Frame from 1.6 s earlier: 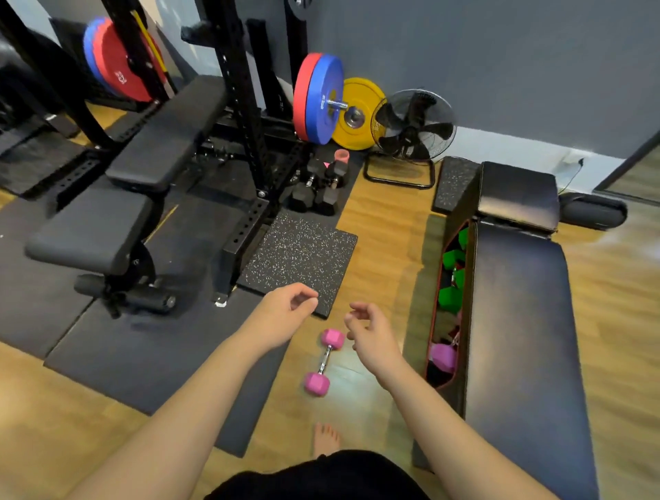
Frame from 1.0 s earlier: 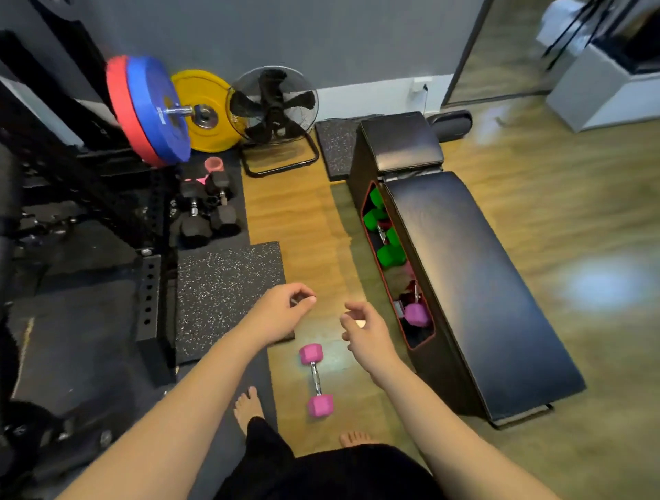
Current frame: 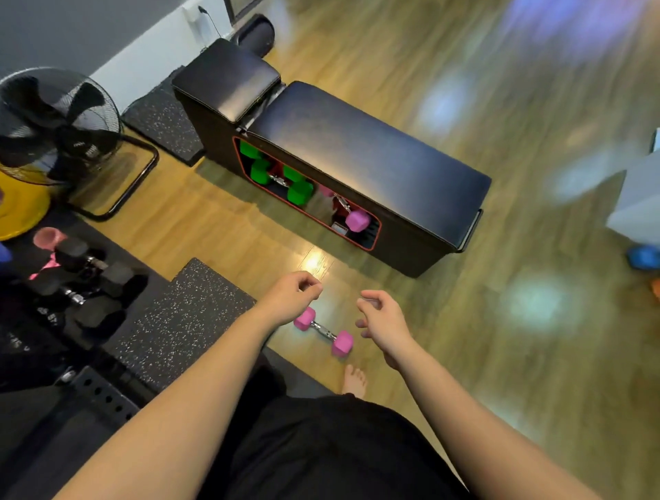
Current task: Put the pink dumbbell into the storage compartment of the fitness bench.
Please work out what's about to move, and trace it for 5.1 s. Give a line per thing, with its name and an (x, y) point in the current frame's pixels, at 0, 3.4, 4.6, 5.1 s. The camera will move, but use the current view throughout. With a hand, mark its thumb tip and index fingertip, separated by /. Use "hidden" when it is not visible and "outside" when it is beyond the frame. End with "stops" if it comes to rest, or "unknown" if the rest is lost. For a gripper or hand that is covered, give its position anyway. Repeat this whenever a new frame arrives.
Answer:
small pink dumbbell: (324, 331) (342, 220) stops
left hand: (320, 286)/(320, 292) (337, 222)/(338, 221) (325, 187)/(319, 182) (327, 191)/(319, 184)
right hand: (361, 299)/(361, 293) (341, 226)/(342, 224) (348, 214)/(366, 225) (357, 207)/(377, 215)

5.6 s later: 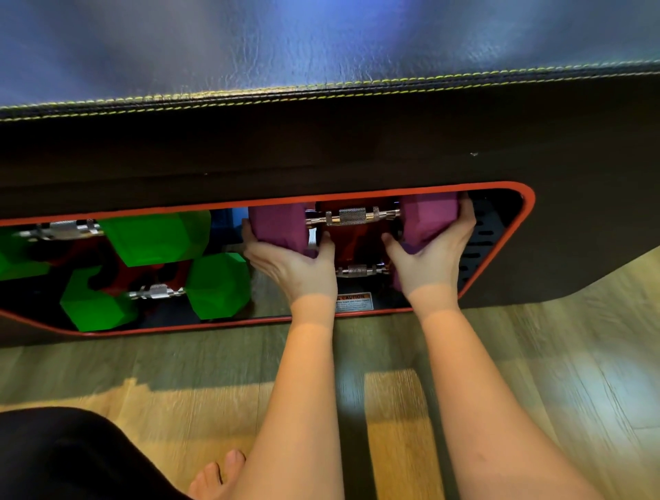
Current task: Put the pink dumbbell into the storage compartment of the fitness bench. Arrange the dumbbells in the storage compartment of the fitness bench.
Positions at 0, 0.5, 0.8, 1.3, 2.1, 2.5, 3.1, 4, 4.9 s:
left hand: (329, 237)/(252, 222) (328, 236)/(258, 218) (330, 237)/(258, 219) (341, 292)/(282, 282) (333, 293)/(281, 274) (327, 284)/(281, 275) (339, 307)/(313, 305) unknown
right hand: (386, 236)/(457, 198) (388, 237)/(463, 201) (389, 237)/(463, 202) (387, 286)/(436, 266) (386, 288)/(422, 250) (389, 289)/(417, 250) (378, 295)/(409, 266) unknown

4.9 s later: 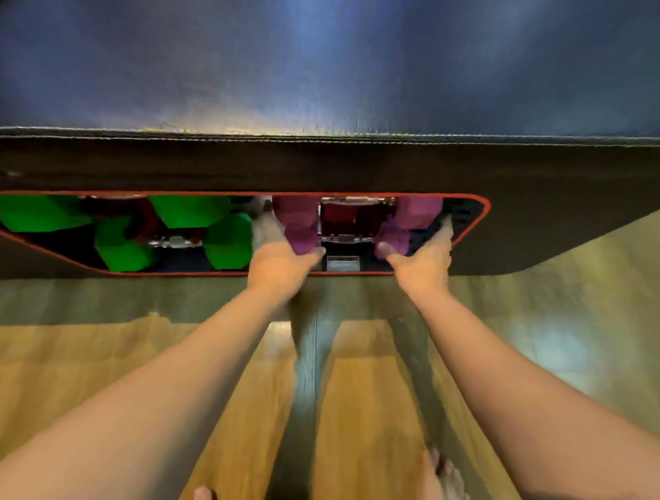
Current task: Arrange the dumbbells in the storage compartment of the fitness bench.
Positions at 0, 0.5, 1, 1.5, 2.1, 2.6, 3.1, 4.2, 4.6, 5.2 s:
left hand: (323, 248)/(289, 256) (330, 217)/(284, 179) (328, 238)/(268, 201) (327, 244)/(300, 221) (326, 246)/(301, 224) (326, 246)/(300, 225) (326, 247)/(301, 223) (263, 266)/(246, 245) (81, 229)/(55, 245) (108, 223)/outside
right hand: (380, 246)/(444, 220) (378, 210)/(439, 188) (392, 233)/(437, 222) (360, 256)/(400, 226) (364, 253)/(401, 229) (364, 253)/(400, 226) (365, 252)/(398, 226) (268, 263)/(325, 268) (155, 241)/(217, 196) (158, 215)/(205, 178)

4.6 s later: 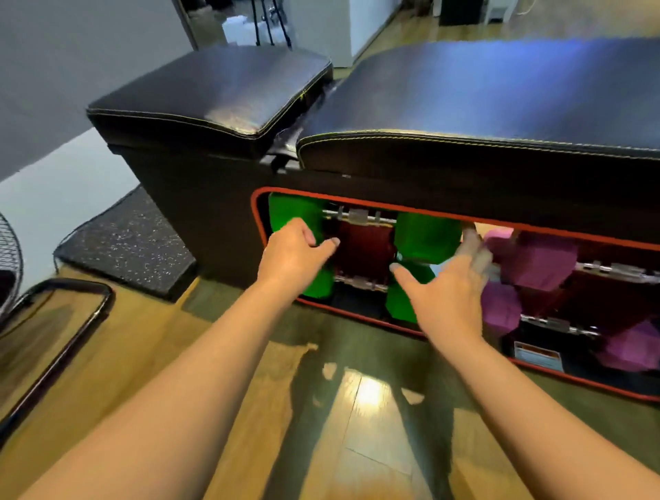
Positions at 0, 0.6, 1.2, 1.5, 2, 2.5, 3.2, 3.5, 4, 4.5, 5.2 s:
left hand: (338, 237)/(313, 246) (341, 242)/(275, 210) (336, 231)/(268, 205) (332, 237)/(268, 213) (341, 288)/(304, 246) (342, 294)/(309, 250) (340, 298)/(311, 274) (438, 317)/(407, 304) unknown
right hand: (396, 263)/(468, 232) (387, 244)/(445, 218) (384, 241)/(443, 221) (383, 242)/(450, 228) (372, 301)/(416, 266) (382, 302)/(411, 267) (401, 329)/(427, 297) (546, 332)/(547, 325) unknown

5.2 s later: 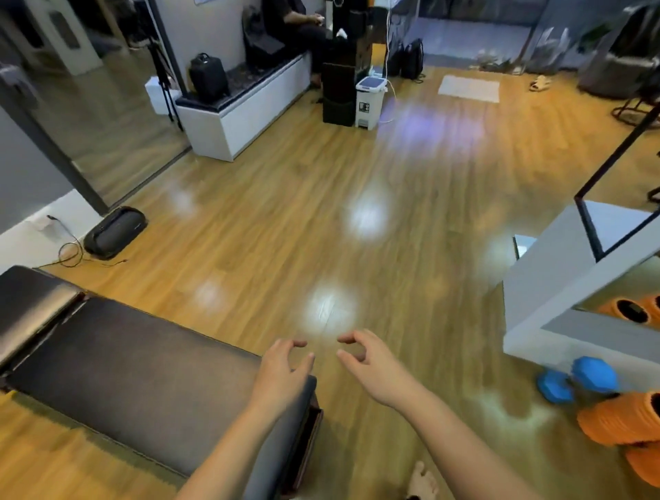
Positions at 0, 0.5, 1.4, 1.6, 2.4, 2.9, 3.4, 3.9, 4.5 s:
left hand: (312, 353)/(307, 346) (315, 264)/(306, 264) (214, 214)/(208, 221) (208, 212)/(204, 221) (210, 359)/(231, 372) (212, 373)/(226, 392) (213, 379)/(229, 392) (213, 376)/(231, 381) (224, 367)/(242, 393)
right hand: (338, 353)/(337, 342) (344, 250)/(338, 248) (223, 199)/(218, 203) (211, 198)/(206, 201) (198, 338)/(179, 347) (199, 367)/(172, 366) (196, 368)/(174, 366) (197, 367)/(175, 367) (214, 361)/(183, 362)

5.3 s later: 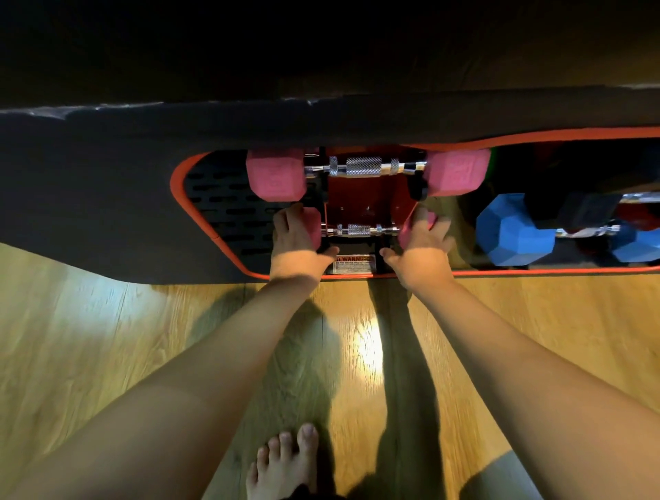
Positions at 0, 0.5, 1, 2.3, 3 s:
left hand: (337, 252)/(293, 212) (439, 295)/(393, 291) outside/(584, 178) (622, 222)/(572, 228) (603, 219)/(553, 202)
right hand: (385, 248)/(417, 212) (493, 241)/(498, 240) outside outside outside

